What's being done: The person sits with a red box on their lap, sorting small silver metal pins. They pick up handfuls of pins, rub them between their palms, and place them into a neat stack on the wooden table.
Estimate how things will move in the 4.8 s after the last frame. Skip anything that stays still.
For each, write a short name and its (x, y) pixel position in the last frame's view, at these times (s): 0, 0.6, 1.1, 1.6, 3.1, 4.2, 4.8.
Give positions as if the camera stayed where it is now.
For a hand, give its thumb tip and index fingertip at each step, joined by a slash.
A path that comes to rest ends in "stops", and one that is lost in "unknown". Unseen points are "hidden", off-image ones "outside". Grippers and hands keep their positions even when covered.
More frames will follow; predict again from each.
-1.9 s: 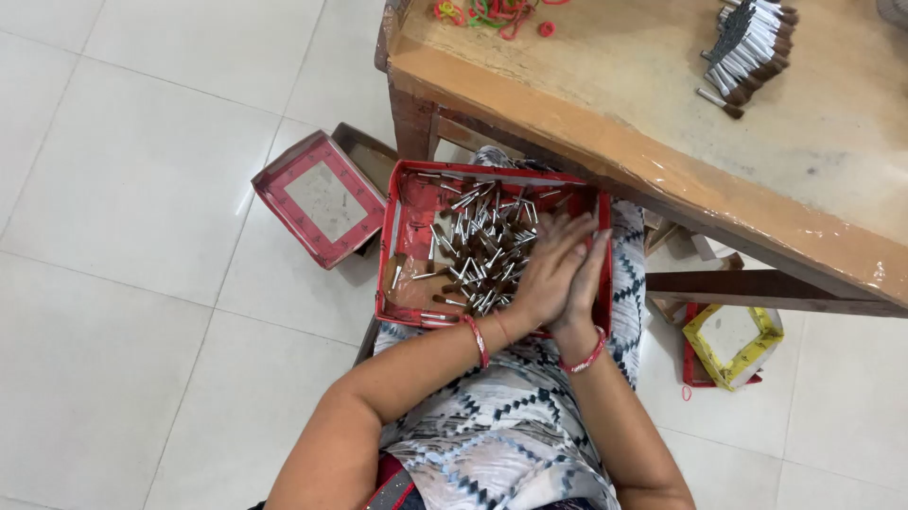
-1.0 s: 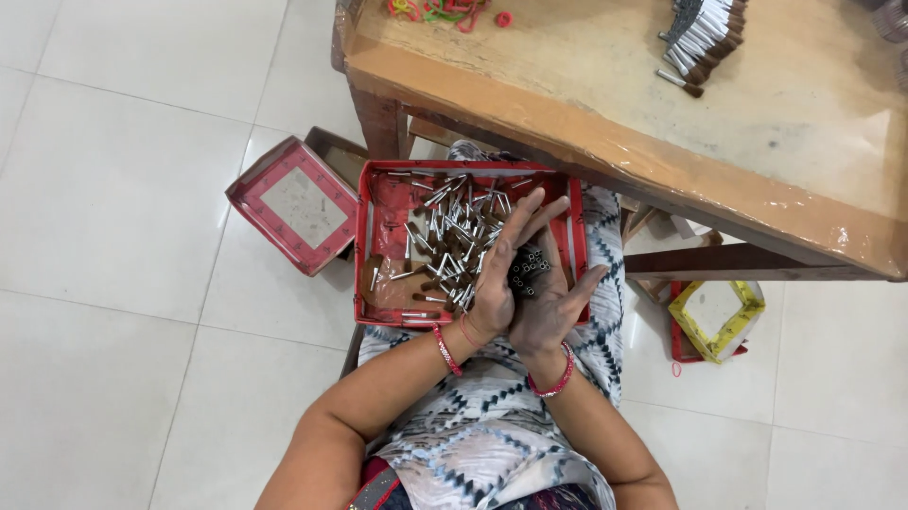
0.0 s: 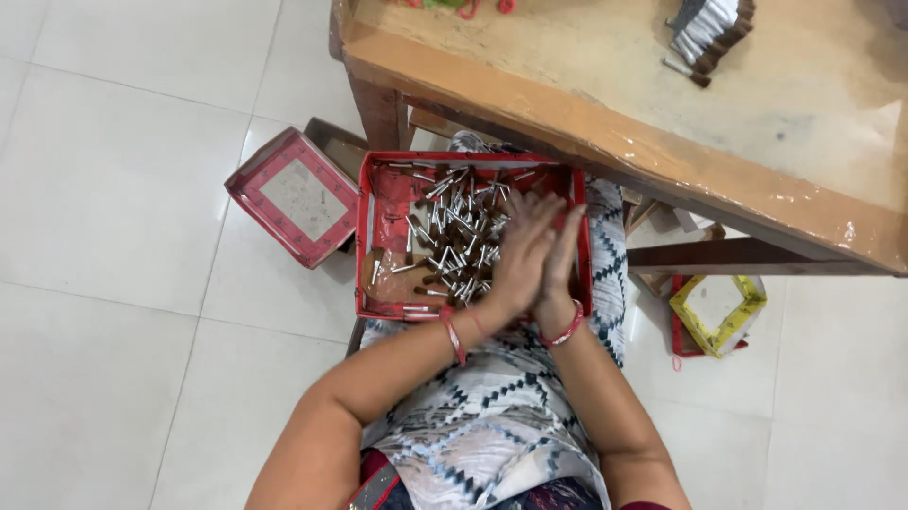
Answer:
red cardboard box of brush tips: (472, 237) (472, 237) (472, 237) (485, 227) (534, 251) (531, 255) (525, 258)
left hand: (542, 222)/(556, 196) (559, 229)/(565, 203) (555, 222)/(565, 197) (482, 234)/(476, 202) (523, 304)/(548, 282) (484, 237)/(499, 221) (481, 300)/(486, 292)
right hand: (582, 215)/(530, 191) (577, 217)/(545, 187) (581, 211)/(539, 192) (583, 242)/(626, 204) (626, 321)/(616, 292) (567, 318)/(568, 305) (568, 307)/(580, 305)

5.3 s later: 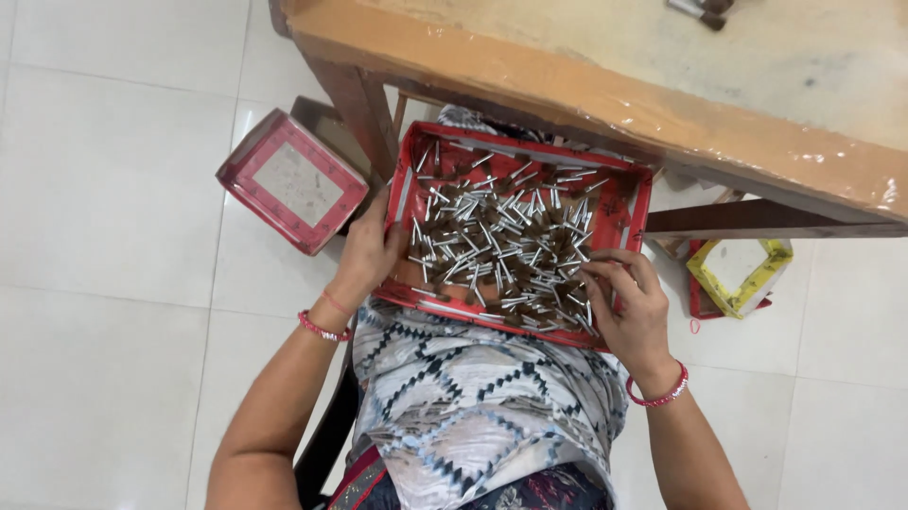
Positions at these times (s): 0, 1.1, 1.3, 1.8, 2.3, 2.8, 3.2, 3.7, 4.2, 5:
red cardboard box of brush tips: (514, 234) (534, 244) stops
stacked row of silver brush tips: (709, 6) (704, 6) (683, 65) (680, 34) (662, 20) outside outside (703, 11) (698, 4) outside
left hand: (402, 222)/(387, 182) (454, 197)/(461, 172) (521, 187)/(538, 157) outside outside outside (623, 47)/outside outside outside (472, 117)/(510, 113)
right hand: (585, 279)/(588, 265) outside outside outside outside (666, 88)/(718, 40) (670, 98)/(675, 76) (748, 42)/(774, 5) (673, 73)/outside (669, 48)/(681, 21)

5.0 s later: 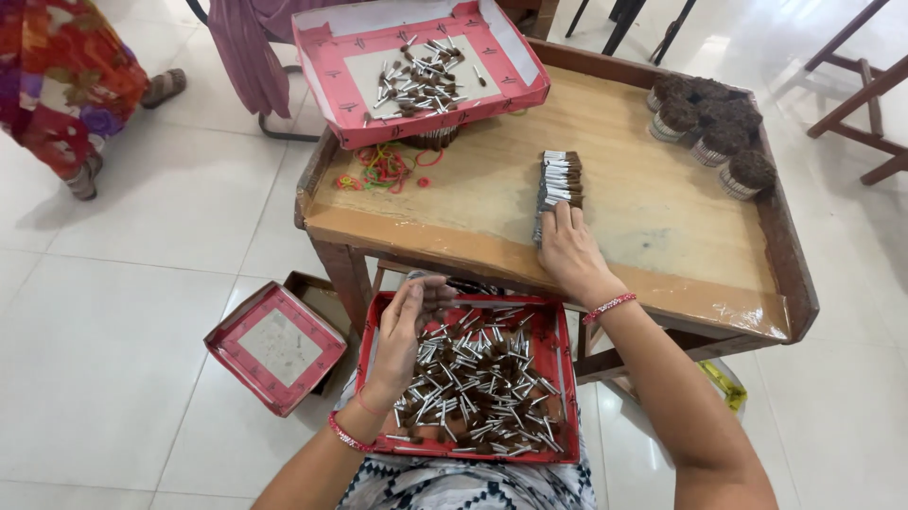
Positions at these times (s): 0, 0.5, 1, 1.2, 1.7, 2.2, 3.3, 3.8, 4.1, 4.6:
handful of silver brush tips: (550, 231) (561, 227) (561, 223) (590, 212) (502, 344) (468, 329) (490, 347) (492, 351) (489, 352) (481, 351)
left hand: (415, 286)/(442, 282) (385, 328)/(402, 323) (403, 333)/(415, 327) (405, 331)/(414, 324) (505, 380)/(525, 320) (433, 298)/(456, 289) (488, 321)/(495, 301) (494, 329)/(499, 309) (494, 320)/(501, 304) (485, 317)/(493, 298)
right hand: (547, 237)/(550, 222) (552, 247)/(565, 224) (551, 237)/(551, 210) (569, 215)/(572, 202) (492, 338)/(484, 313) (497, 309)/(457, 305) (496, 319)/(477, 301) (500, 320)/(480, 302) (500, 323)/(482, 304) (492, 322)/(471, 303)

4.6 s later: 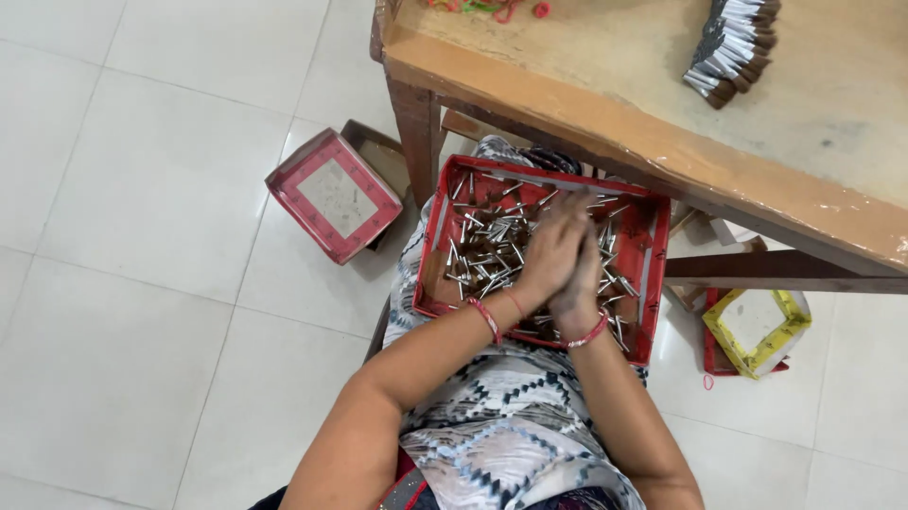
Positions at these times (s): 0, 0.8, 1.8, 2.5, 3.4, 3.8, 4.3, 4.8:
handful of silver brush tips: (572, 258) (550, 251) (552, 251) (571, 254) (562, 254) (563, 250) (579, 253) (578, 253)
left hand: (590, 224)/(603, 201) (573, 213)/(581, 191) (576, 212)/(582, 188) (582, 224)/(590, 204) (567, 209)/(573, 185) (579, 215)/(586, 193) (593, 219)/(603, 197) (594, 222)/(601, 203)
right hand: (590, 228)/(567, 199) (573, 221)/(557, 201) (575, 217)/(557, 198) (584, 219)/(562, 200) (584, 214)/(561, 197) (583, 216)/(563, 196) (597, 217)/(574, 193) (598, 219)/(579, 198)

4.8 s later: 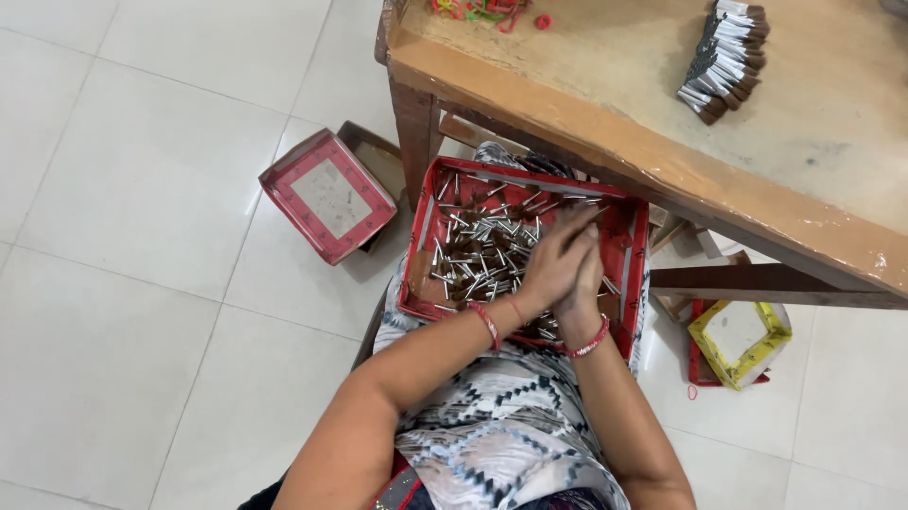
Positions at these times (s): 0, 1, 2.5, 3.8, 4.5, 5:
left hand: (588, 233)/(596, 216) (591, 239)/(603, 218) (599, 251)/(608, 229) (596, 245)/(608, 225) (577, 226)/(580, 200) (579, 223)/(579, 197)

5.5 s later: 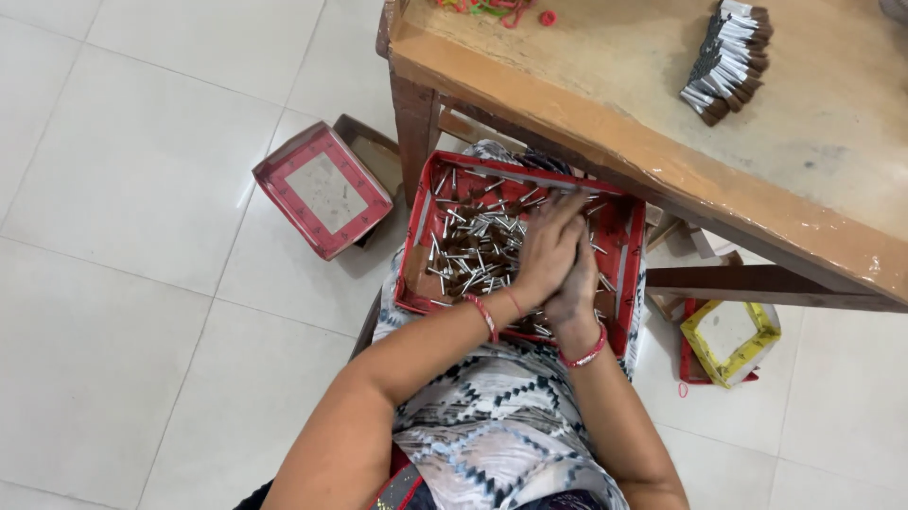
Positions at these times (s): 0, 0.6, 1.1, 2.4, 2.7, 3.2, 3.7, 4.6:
left hand: (576, 220)/(578, 196) (593, 243)/(600, 219) (581, 233)/(591, 204) (580, 222)/(590, 200) (581, 231)/(592, 214) (572, 219)/(577, 195) (570, 223)/(577, 200) (580, 237)/(588, 215)
right hand: (592, 232)/(570, 210) (596, 230)/(574, 208) (591, 230)/(569, 207) (593, 232)/(567, 209) (594, 231)/(571, 210) (588, 226)/(562, 206) (575, 236)/(551, 218) (594, 227)/(557, 202)

